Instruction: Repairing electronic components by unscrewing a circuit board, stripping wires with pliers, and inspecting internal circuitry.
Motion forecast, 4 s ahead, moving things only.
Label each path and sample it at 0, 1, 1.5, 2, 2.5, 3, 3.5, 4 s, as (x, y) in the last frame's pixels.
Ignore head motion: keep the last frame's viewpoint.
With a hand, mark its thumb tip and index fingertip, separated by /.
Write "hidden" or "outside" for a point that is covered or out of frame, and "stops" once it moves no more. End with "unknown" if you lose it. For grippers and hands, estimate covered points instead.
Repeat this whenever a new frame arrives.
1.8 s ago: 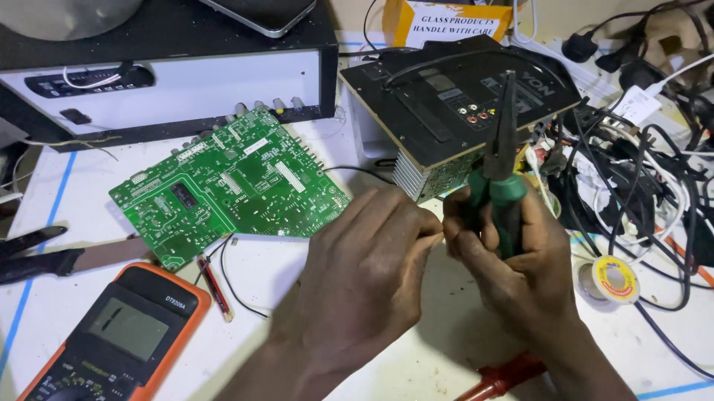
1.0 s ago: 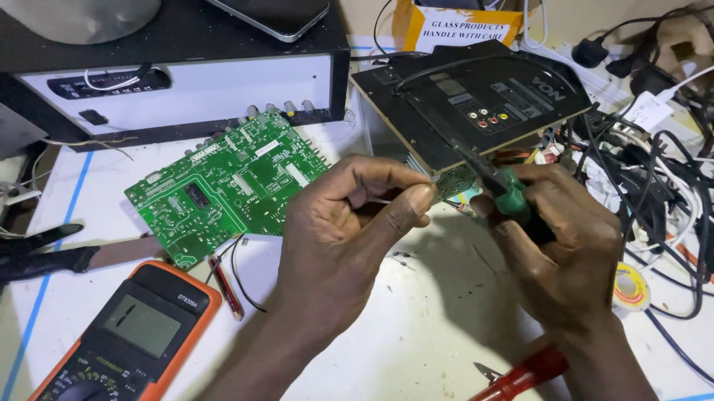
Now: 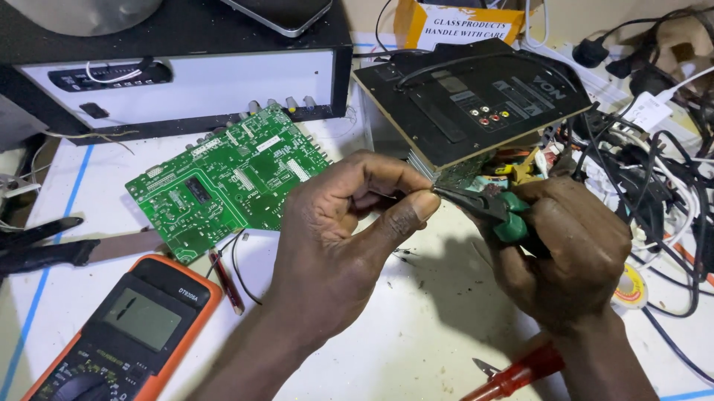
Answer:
green-handled needle-nose pliers: (500, 213) (529, 183) (544, 198) (547, 192) (528, 202) (531, 196) (470, 206) (463, 216)
small diode with wire leads: (432, 189) (451, 211) (454, 216) (457, 216) (446, 224) (443, 227) (400, 170) (405, 171)
left hand: (431, 199)/(429, 189) (445, 211)/(447, 203) (449, 220)/(453, 215) (450, 217)/(453, 213) (447, 225)/(448, 230) (441, 223)/(446, 223) (388, 175)/(399, 175) (398, 182)/(405, 179)
right hand: (494, 209)/(522, 232) (455, 235)/(482, 229) (455, 227)/(477, 213) (458, 228)/(515, 245) (451, 228)/(470, 219) (459, 224)/(473, 203) (451, 218)/(456, 215) (443, 220)/(476, 239)

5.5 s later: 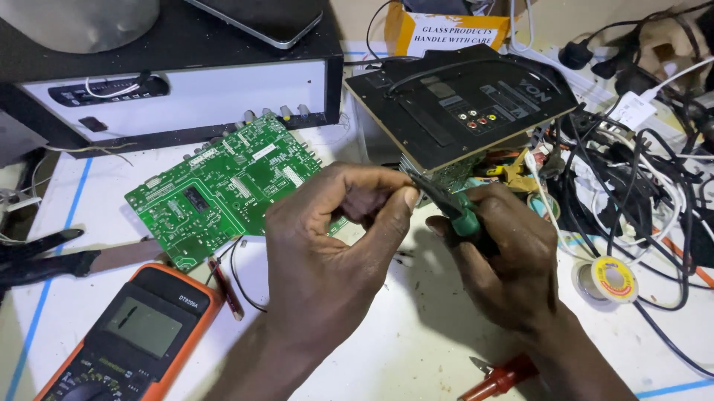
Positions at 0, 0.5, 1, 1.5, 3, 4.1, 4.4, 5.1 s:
green-handled needle-nose pliers: (461, 214) (476, 209) (475, 225) (509, 200) (485, 227) (496, 231) stops
black amplifier panel with circuit board and transformer: (460, 115) (460, 115) (460, 115) (460, 115) (460, 115) (462, 109) (507, 98) (447, 129)
small diode with wire leads: (414, 185) (424, 195) (435, 205) (446, 217) hidden (388, 249) (388, 249) hidden
left hand: (410, 192)/(407, 194) (427, 231)/(436, 220) (437, 233)/(424, 243) (444, 225)/(440, 225) (410, 260)/(403, 251) (392, 172)/(372, 110) (397, 182)/(375, 98) (352, 153)/(367, 119)
right hand: (440, 222)/(460, 231) (469, 217)/(469, 198) (475, 228)/(487, 233) (468, 203)/(487, 224) (489, 240)/(510, 238) (510, 101)/(504, 122) (559, 105)/(547, 128) (504, 179)/(487, 111)

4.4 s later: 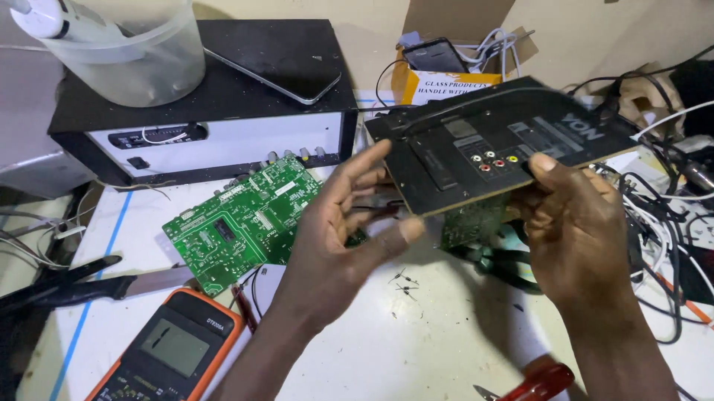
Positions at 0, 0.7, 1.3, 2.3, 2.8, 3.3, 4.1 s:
black amplifier panel with circuit board and transformer: (496, 156) (449, 179) (423, 207) (402, 188) (367, 157) (359, 177) (453, 145)
left hand: (409, 223)/(388, 151) (370, 198)/(381, 168) (350, 200)/(363, 183) (311, 162)/(330, 194) (242, 169)/(299, 126) (260, 197)/(305, 182) (335, 222)/(350, 183)
right hand: (541, 159)/(533, 177) (497, 221)/(481, 163) (445, 254)/(449, 200) (455, 242)/(451, 184) (419, 283)/(408, 283) (429, 259)/(443, 258) (491, 192)/(467, 183)

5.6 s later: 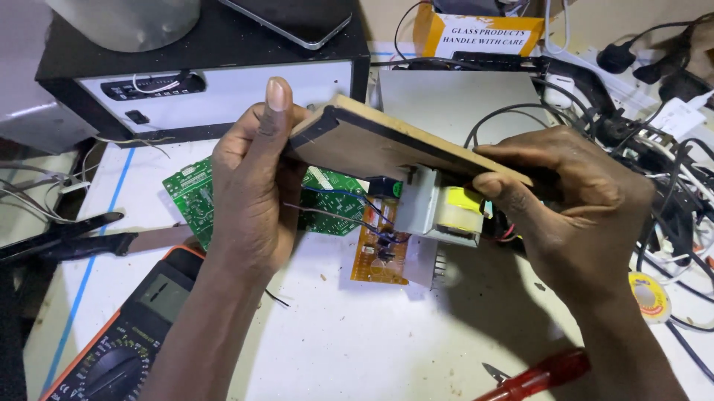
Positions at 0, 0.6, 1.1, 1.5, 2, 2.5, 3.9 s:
black amplifier panel with circuit board and transformer: (411, 173) (408, 165) (399, 149) (392, 139) (412, 160) (404, 162) (447, 172)
left hand: (274, 94)/(302, 126) (347, 150)/(341, 130) (318, 122)/(291, 155) (306, 114)/(298, 139) (339, 134)/(328, 141) (348, 137)/(331, 139) (512, 253)/(382, 113)
right hand: (477, 170)/(489, 154) (484, 157)/(490, 157) (623, 133)/(614, 98) (599, 140)/(584, 113) (572, 135)/(567, 124) (506, 168)/(496, 155) unknown

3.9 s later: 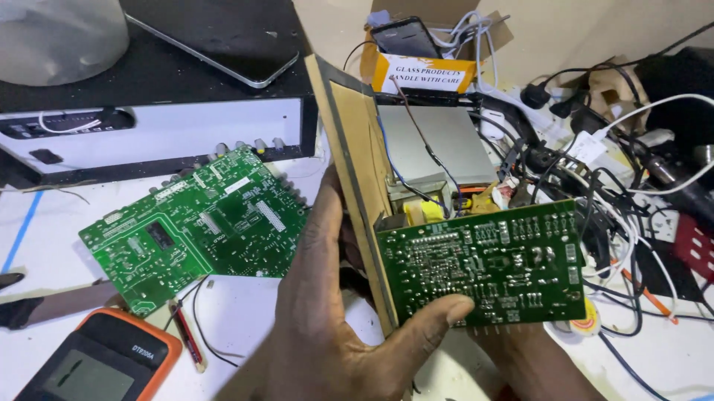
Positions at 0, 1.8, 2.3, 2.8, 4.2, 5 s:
black amplifier panel with circuit board and transformer: (396, 228) (362, 239) (358, 242) (358, 242) (369, 197) (337, 230)
left hand: (464, 307)/(327, 168) (370, 214)/(304, 122) (277, 201)/(250, 160) (256, 211)/(229, 168) (220, 203)/(267, 153) (205, 172)/(205, 184)

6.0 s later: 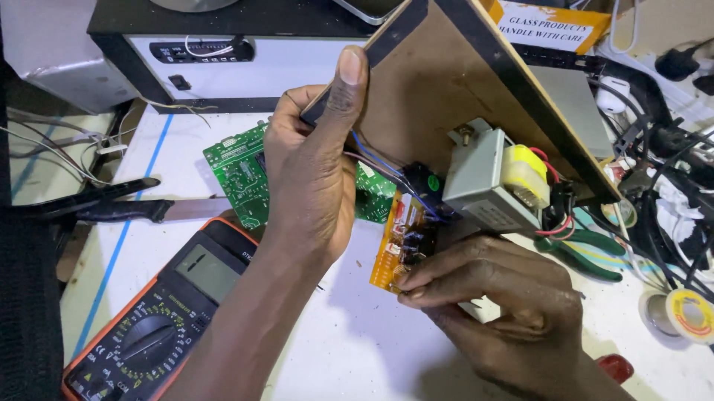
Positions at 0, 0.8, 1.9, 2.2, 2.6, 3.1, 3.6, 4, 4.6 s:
black amplifier panel with circuit board and transformer: (457, 134) (472, 146) (471, 144) (473, 145) (469, 141) (468, 140) (468, 143) (467, 142) (466, 131)
small diode with wire leads: (400, 288) (410, 289) (406, 291) (405, 291) (418, 279) (414, 279) (410, 279) hidden hidden
left hand: (347, 70)/(332, 94) (385, 78)/(357, 106) (387, 77)/(356, 107) (391, 78)/(359, 109) (381, 77)/(351, 111) (381, 77)/(350, 118) (383, 76)/(351, 118) (382, 77)/(352, 116) (377, 75)/(345, 111)
right hand: (404, 291)/(411, 301) (428, 311)/(442, 299) (417, 296)/(417, 303) (427, 301)/(416, 305) (439, 298)/(430, 279) (428, 298)/(417, 282) (426, 296)/(409, 282) (425, 292)/(403, 283) (424, 294)/(415, 293)

